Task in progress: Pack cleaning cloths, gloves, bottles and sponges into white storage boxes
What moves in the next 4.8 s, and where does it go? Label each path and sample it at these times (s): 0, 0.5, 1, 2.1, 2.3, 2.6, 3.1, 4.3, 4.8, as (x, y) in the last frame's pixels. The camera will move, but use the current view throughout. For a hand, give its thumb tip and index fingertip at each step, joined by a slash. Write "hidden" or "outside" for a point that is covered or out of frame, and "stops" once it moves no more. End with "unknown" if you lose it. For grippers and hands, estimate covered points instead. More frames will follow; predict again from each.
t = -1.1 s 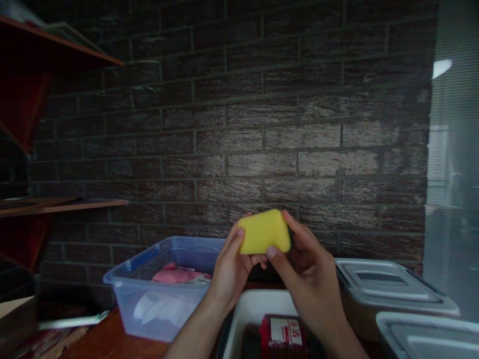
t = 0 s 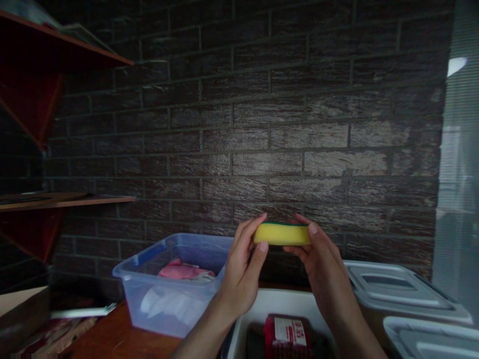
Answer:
yellow and green sponge: (282, 234) (277, 239) (275, 241) (268, 239) (274, 242) (278, 244) (283, 245) (274, 246) (275, 237)
left hand: (264, 245)/(263, 218) (257, 234)/(264, 226) (254, 228)/(263, 232) (251, 232)/(252, 228) unknown
right hand: (311, 226)/(297, 218) (310, 230)/(293, 217) (299, 230)/(286, 221) (296, 233)/(283, 224) (300, 231)/(287, 222) (306, 228)/(290, 223) (301, 240)/(297, 220) (284, 262)/(291, 220) (277, 253)/(297, 215)

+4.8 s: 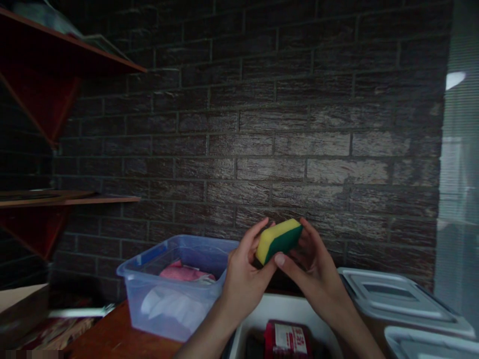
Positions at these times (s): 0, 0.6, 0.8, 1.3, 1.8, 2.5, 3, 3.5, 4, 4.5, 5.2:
yellow and green sponge: (279, 241) (296, 254) (300, 252) (278, 231) (300, 280) (295, 301) (290, 348) outside outside outside outside
left hand: (281, 256)/(267, 222) (292, 291)/(289, 234) (291, 281)/(285, 231) (280, 257)/(281, 228) (285, 277)/(292, 245) (289, 325)/(293, 289) outside/(286, 330) outside/(284, 357) outside outside (350, 354)/outside
right hand: (281, 256)/(300, 221) (299, 254)/(296, 221) (327, 236)/(292, 231) (281, 258)/(287, 222) (305, 306)/(308, 250) (314, 335)/(302, 294) (318, 358)/(303, 334) outside/(304, 354) outside outside (379, 326)/(374, 333)

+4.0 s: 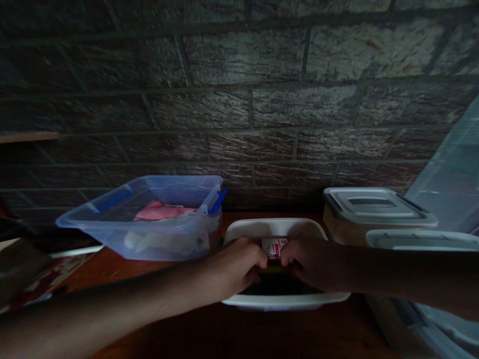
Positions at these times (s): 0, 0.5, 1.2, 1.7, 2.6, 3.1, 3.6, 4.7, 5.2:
yellow and green sponge: (274, 275) (282, 284) (282, 284) (282, 284) (282, 284) (282, 284) hidden hidden hidden
white lid with grey handle: (438, 247) (438, 247) (438, 247) (474, 279) outside (314, 200) (278, 248) (279, 255) (278, 253)
left hand: (255, 279)/(265, 272) (268, 278)/(267, 281) (343, 276)/(331, 281) (406, 261)/(374, 250) (401, 153)/(372, 179) (205, 180)/(220, 193) (224, 270)/(233, 253) (228, 274)/(232, 254) (220, 261)/(219, 238)
right hand: (296, 269)/(289, 275) (298, 269)/(299, 271) (378, 244)/(366, 247) outside outside (421, 200)/(381, 194) (334, 247)/(322, 236) (334, 259)/(326, 264) (333, 254)/(324, 222)

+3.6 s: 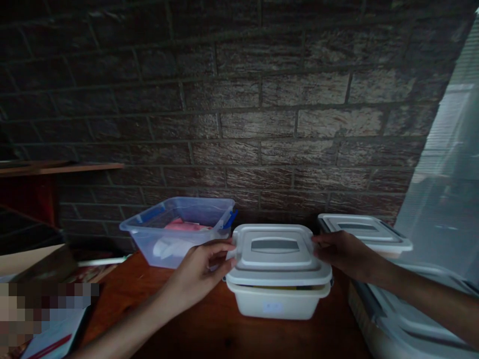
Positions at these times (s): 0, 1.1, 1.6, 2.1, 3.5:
white storage box: (277, 294) (277, 294) (277, 294) (273, 294) (263, 291)
white lid with grey handle: (275, 251) (274, 261) (273, 260) (268, 261) (261, 262)
left hand: (237, 260)/(242, 253) (238, 268)/(241, 257) (233, 258)/(232, 245) (239, 257)/(237, 263) (231, 254)/(229, 262)
right hand: (315, 254)/(310, 248) (317, 264)/(312, 270) (317, 262)/(313, 239) (312, 269)/(311, 268) (298, 258)/(300, 269)

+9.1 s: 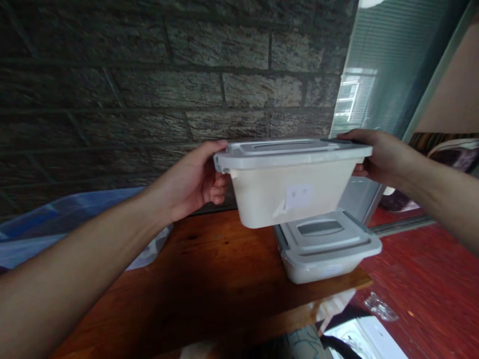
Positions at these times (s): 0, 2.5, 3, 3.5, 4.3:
white storage box: (292, 185) (337, 224) stops
white lid with grey handle: (292, 149) (337, 192) stops
small white lidded storage box: (271, 200) (271, 200) (269, 202) (220, 225) (184, 233)
left hand: (229, 147)/(228, 167) (256, 196)/(254, 206) (267, 195)/(266, 196) (201, 209)/(203, 215) (169, 229)/(177, 215)

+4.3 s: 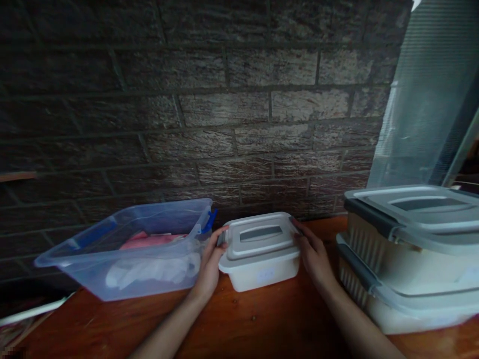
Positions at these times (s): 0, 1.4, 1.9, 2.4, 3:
small white lidded storage box: (260, 251) (260, 265) (258, 265) (263, 261) (264, 261)
left hand: (225, 244)/(230, 229) (217, 257)/(222, 239) (215, 259)/(221, 241) (219, 247)/(222, 234) (226, 250)/(221, 232)
right hand: (298, 234)/(294, 221) (294, 239)/(294, 228) (294, 240)/(292, 228) (304, 234)/(301, 223) (303, 237)/(305, 221)

